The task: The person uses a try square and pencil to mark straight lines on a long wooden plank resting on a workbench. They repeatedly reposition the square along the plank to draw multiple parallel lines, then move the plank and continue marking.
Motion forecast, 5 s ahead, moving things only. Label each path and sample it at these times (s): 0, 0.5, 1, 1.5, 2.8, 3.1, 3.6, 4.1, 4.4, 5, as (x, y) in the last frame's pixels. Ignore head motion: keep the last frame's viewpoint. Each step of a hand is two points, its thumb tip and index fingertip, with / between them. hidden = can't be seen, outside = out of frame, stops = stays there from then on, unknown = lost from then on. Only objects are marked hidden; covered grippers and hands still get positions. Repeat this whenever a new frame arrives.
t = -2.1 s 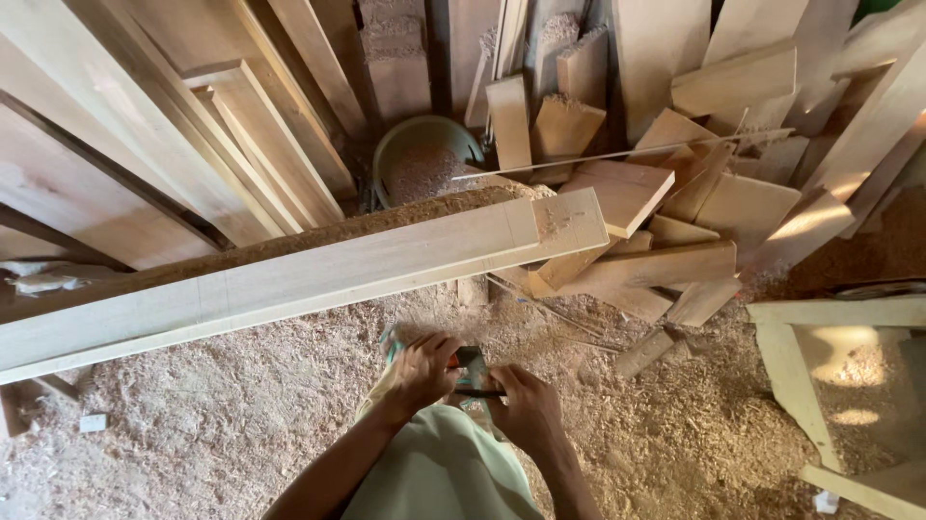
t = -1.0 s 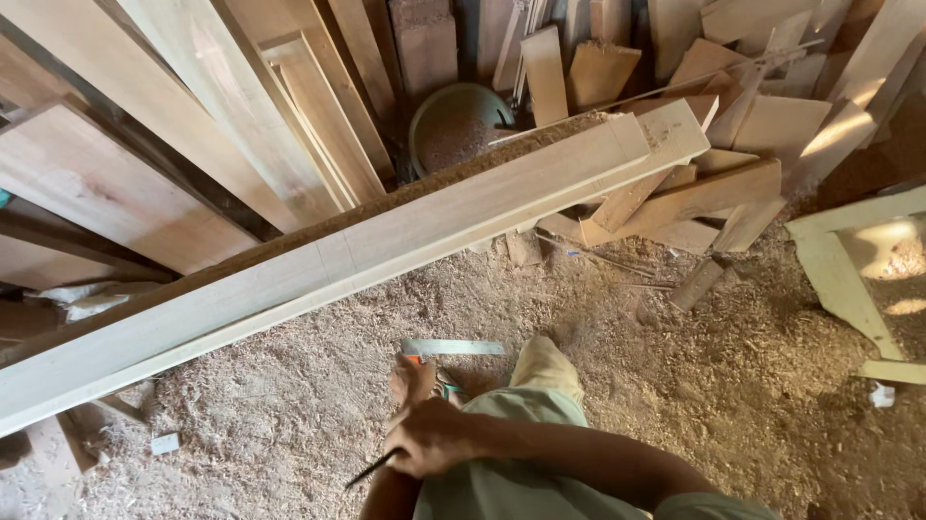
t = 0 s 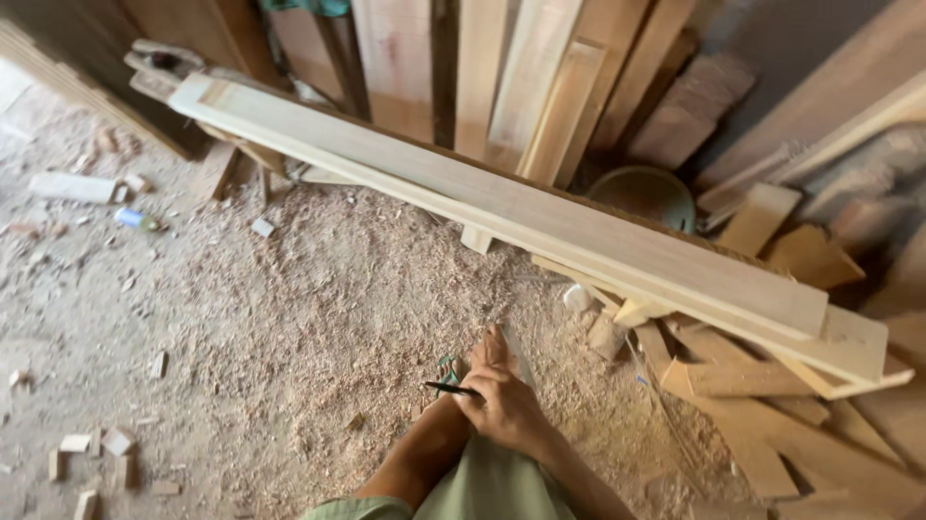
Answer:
try square with orange and black handle: (509, 344) (508, 338) (502, 370) (514, 387) (555, 272) (548, 248) (579, 203) (598, 220) (591, 221) (612, 106)
black pencil: (453, 389) (506, 400) hidden hidden (563, 286) (552, 259) (588, 219) (605, 235) (607, 235) (630, 116)
long pale plank with notched ends: (470, 185) (470, 185) (470, 185) (470, 185) (469, 216) (471, 225) (473, 234) (466, 228) (465, 233) (442, 93)
left hand: (506, 349)/(494, 340) (507, 356)/(494, 334) (500, 390)/(489, 381) (509, 411)/(495, 403) (471, 201)/(507, 176) (473, 226)/(498, 187) (467, 206)/(466, 187) (426, 158)/(385, 158) (444, 163)/(418, 176) outside
right hand: (457, 395)/(463, 389) (499, 405)/(509, 413) (524, 414)/(544, 381) (537, 415)/(538, 398) (559, 285)/(571, 280) (546, 258)/(558, 256) (583, 210)/(600, 208) (595, 226)/(615, 226) (598, 236)/(615, 217) (616, 116)/(638, 98)

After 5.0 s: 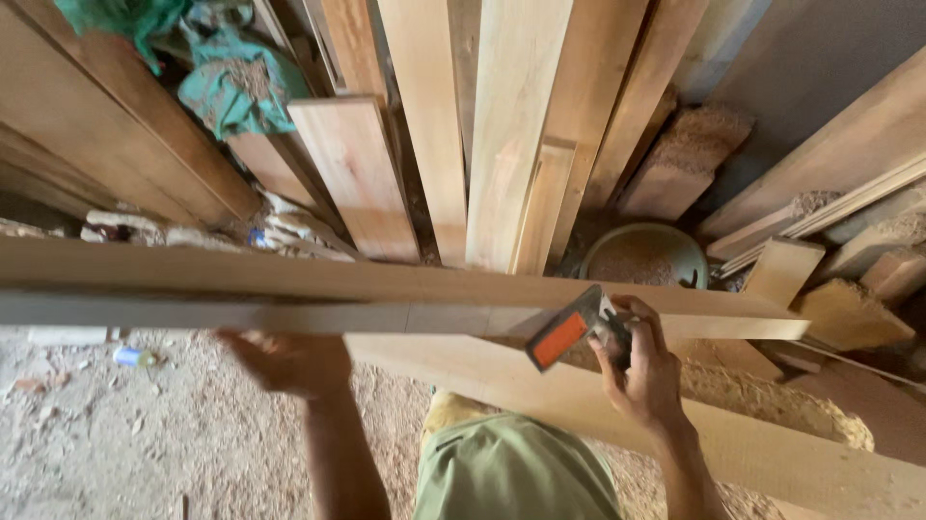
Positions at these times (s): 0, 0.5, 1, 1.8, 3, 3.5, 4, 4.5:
try square with orange and black handle: (590, 313) (558, 298) (545, 382) (494, 366) (524, 367) stops
black pencil: (613, 342) (573, 321) (546, 382) (565, 286) hidden hidden hidden hidden
long pale plank with notched ends: (398, 293) (258, 207) (273, 142) (341, 11) (328, 26) outside outside (486, 94)
left hand: (260, 307)/(280, 292) (139, 198)/(156, 149) (244, 131)/(223, 152) (371, 146)/(360, 126) (340, 72)/(335, 61) outside outside (449, 279)/(445, 275)
right hand: (597, 340)/(619, 319) (560, 318)/(571, 316) (550, 387)/(558, 380) (546, 266)/(542, 260) (542, 367)/(554, 356) (537, 356)/(551, 342) (541, 358)/(555, 341) (534, 385)/(552, 353)

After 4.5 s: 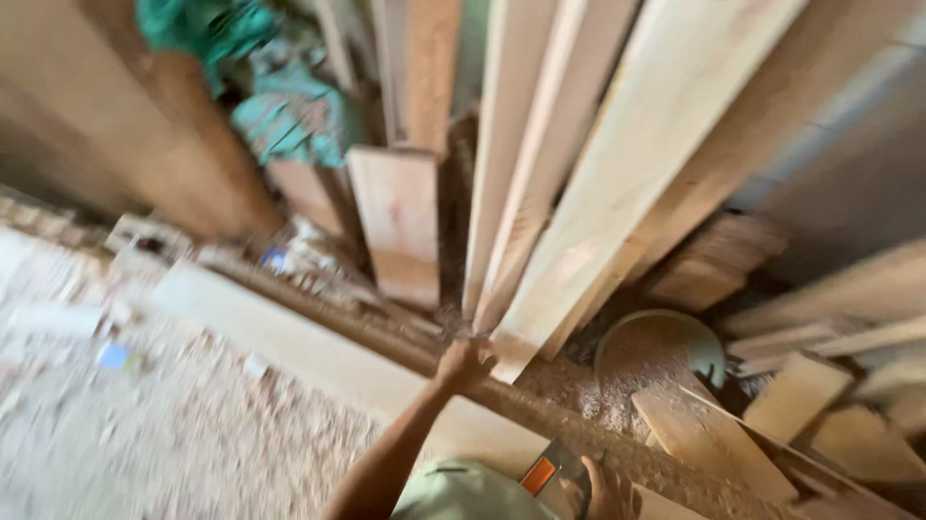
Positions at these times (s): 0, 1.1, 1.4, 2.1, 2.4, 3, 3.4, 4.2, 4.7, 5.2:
try square with orange and black handle: (560, 461) (630, 516) outside outside outside outside outside outside outside hidden
left hand: (492, 355)/(486, 349) (482, 505)/(475, 446) outside outside outside outside outside outside outside outside
right hand: (565, 483)/(586, 451) outside/(650, 505) outside outside outside outside outside outside outside outside

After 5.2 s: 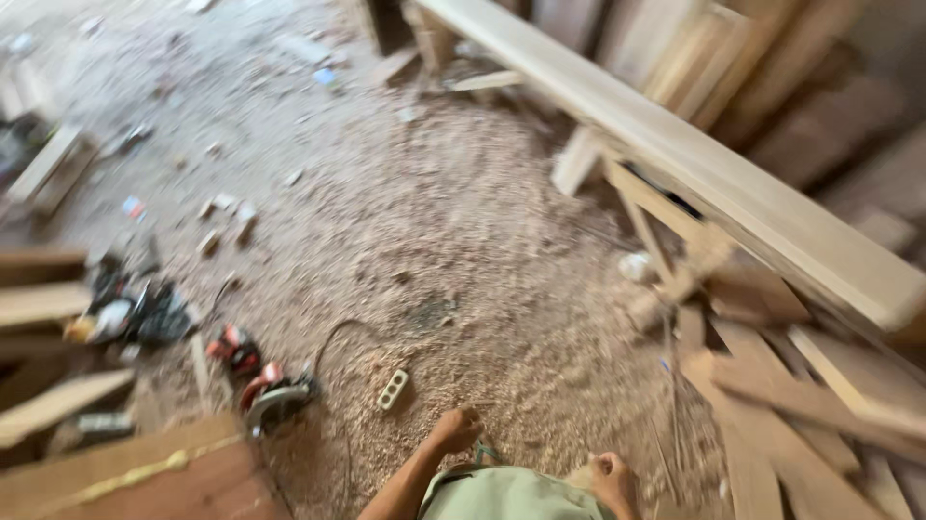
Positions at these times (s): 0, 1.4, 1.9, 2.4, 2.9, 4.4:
left hand: (484, 423)/(480, 421) (219, 251)/(228, 259) (42, 167)/(49, 175) (37, 179)/(51, 186) outside outside
right hand: (589, 448)/(596, 461) (220, 105)/(230, 107) (142, 91)/(151, 95) outside outside outside

